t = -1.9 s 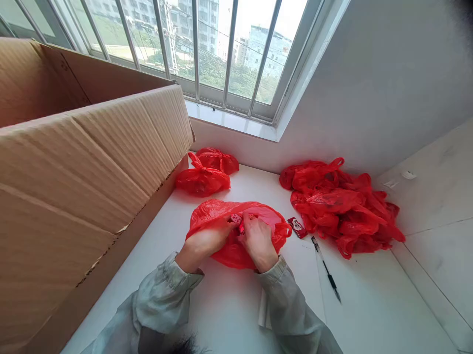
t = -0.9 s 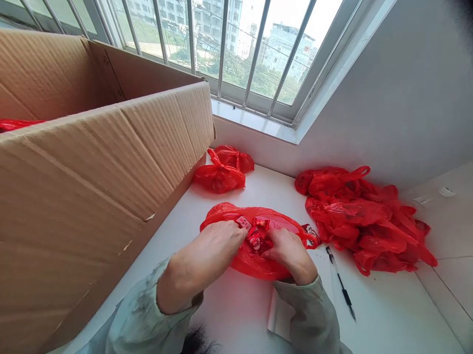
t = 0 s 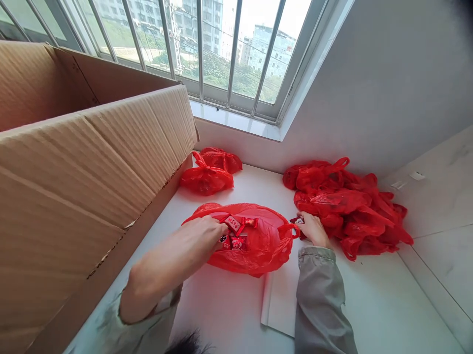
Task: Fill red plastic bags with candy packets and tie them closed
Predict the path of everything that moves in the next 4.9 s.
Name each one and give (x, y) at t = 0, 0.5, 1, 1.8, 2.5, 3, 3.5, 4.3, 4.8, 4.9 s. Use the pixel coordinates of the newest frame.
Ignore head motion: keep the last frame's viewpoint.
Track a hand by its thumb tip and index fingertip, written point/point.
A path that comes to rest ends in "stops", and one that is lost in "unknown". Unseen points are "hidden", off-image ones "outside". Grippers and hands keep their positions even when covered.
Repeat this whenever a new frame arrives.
red plastic bag with candy: (245, 240) (245, 239) (236, 236) (242, 239) (243, 265) (243, 246) (234, 263) (242, 256) (228, 278) (228, 277)
dark red candy packet with white circle: (298, 222) (306, 218) (283, 230) (238, 253) hidden hidden hidden hidden hidden hidden
left hand: (213, 235)/(222, 250) (219, 217)/(225, 221) (208, 224)/(223, 208) (201, 206)/(224, 207) (253, 244)/(252, 208) (200, 170)/(215, 199) (225, 258)/(229, 191) (259, 258)/(246, 208) (255, 227)/(256, 251) (256, 224)/(262, 250)
right hand: (296, 224)/(294, 216) (310, 208)/(308, 207) (258, 218)/(248, 216) (288, 216)/(271, 206) (259, 219)/(251, 221) (314, 219)/(315, 218) (310, 231)/(320, 192) (285, 228)/(283, 224) (268, 229)/(259, 225) (276, 223)/(269, 230)

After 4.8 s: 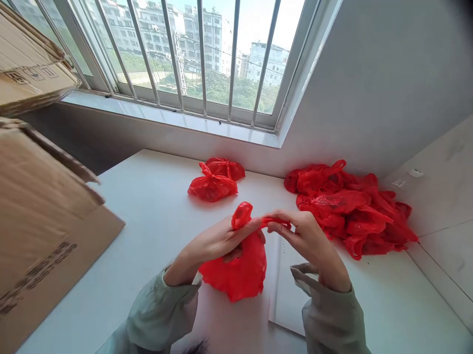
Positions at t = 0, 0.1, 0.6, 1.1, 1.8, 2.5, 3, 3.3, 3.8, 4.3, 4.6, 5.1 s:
red plastic bag with candy: (236, 265) (236, 265) (243, 256) (246, 274) (232, 259) (226, 242) (230, 265) (235, 269) (233, 270) (230, 273) (230, 278) (231, 270)
left hand: (257, 222)/(259, 244) (257, 220)/(264, 242) (258, 256)/(255, 254) (247, 227)/(252, 240) (210, 229)/(200, 245) (206, 233)/(200, 266) (207, 241)/(198, 271) (226, 245)/(221, 281) (234, 244)/(220, 264) (237, 250)/(237, 256) (229, 237)/(228, 249) (233, 243)/(220, 251)
right hand: (268, 224)/(261, 222) (275, 219)/(270, 226) (277, 224)/(264, 212) (254, 236)/(248, 238) (260, 222)/(265, 236) (257, 216)/(260, 225) (245, 218)/(253, 225) (236, 224)/(244, 229) (244, 220)/(251, 227) (219, 259)/(228, 265) (228, 244)/(219, 238) (241, 247)/(246, 258)

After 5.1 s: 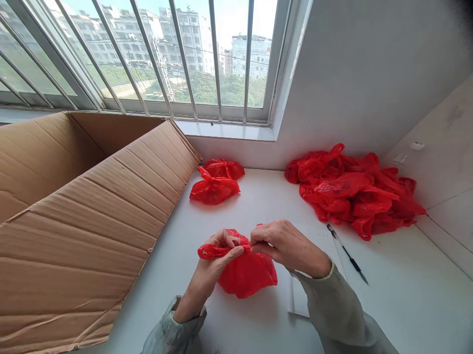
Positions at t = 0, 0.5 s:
red plastic bag with candy: (245, 269) (254, 264)
left hand: (244, 243)/(232, 253) (248, 258)/(240, 259)
right hand: (252, 246)/(259, 255) (246, 234)/(236, 239)

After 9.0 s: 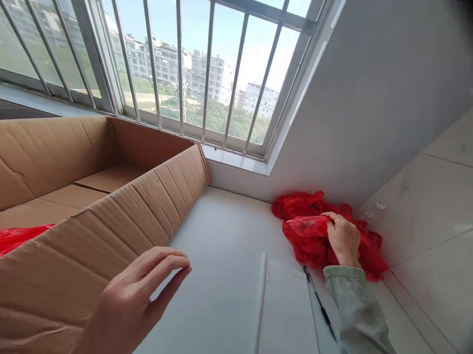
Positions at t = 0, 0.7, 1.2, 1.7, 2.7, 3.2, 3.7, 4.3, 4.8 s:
red plastic bag with candy: (310, 232) (227, 264) (225, 281) (228, 281) (228, 275) (230, 298) (229, 288) (217, 307) (224, 306)
left hand: (193, 269)/(194, 268) (226, 267)/(232, 250) (223, 268)/(219, 268) (212, 274)/(224, 258) (191, 296)/(197, 314) (184, 296)/(190, 288) (187, 291)/(193, 288) (193, 324)/(195, 325) (204, 317)/(193, 314)
right hand: (330, 221)/(323, 215) (249, 250)/(248, 243) (247, 268)/(244, 266) (240, 278)/(240, 255) (226, 286)/(222, 297) (244, 324)/(246, 275) (241, 318)/(253, 314) (226, 305)/(217, 295) (235, 309)/(235, 275)

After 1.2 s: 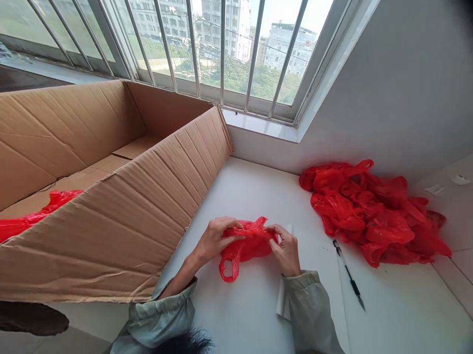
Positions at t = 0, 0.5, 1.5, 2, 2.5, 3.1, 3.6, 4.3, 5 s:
red plastic bag with candy: (246, 243) (250, 244) (250, 241) (252, 260) (250, 250) (239, 263) (245, 263) (241, 263) (237, 267)
left hand: (244, 233)/(240, 232) (233, 237)/(245, 225) (212, 261)/(220, 274) (206, 257)/(211, 251) (211, 249)/(216, 247) (218, 273)/(220, 275) (228, 270)/(218, 266) (216, 260)/(224, 259) (204, 266)/(214, 257)
right hand: (268, 234)/(264, 232) (262, 243)/(262, 222) (247, 250)/(244, 260) (265, 281)/(268, 241) (262, 276)/(274, 274) (248, 263)/(239, 254) (256, 266)/(256, 238) (232, 271)/(225, 263) (262, 237)/(260, 228)

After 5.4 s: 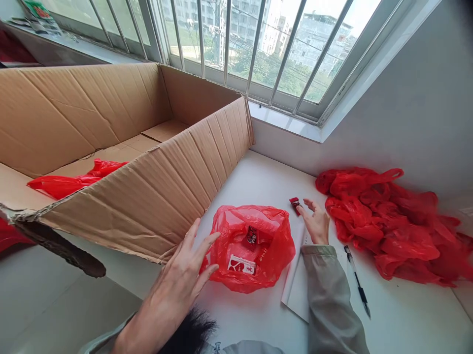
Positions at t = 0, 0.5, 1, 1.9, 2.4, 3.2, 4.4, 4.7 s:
red plastic bag with candy: (249, 248) (248, 247) (271, 237) (264, 228) (267, 208) (275, 207) (285, 251) (292, 237)
small dark red candy packet: (296, 206) (301, 190) stops
left hand: (210, 258)/(219, 235) (219, 240)/(228, 239) (227, 193)/(234, 185) (232, 246)/(202, 181) unknown
right hand: (299, 205)/(303, 200) (284, 222)/(279, 214) (370, 223)/(376, 215) (317, 257)/(324, 204) (318, 202)/(307, 209) (307, 196)/(306, 197) (288, 223)/(293, 230) (300, 231)/(296, 212)

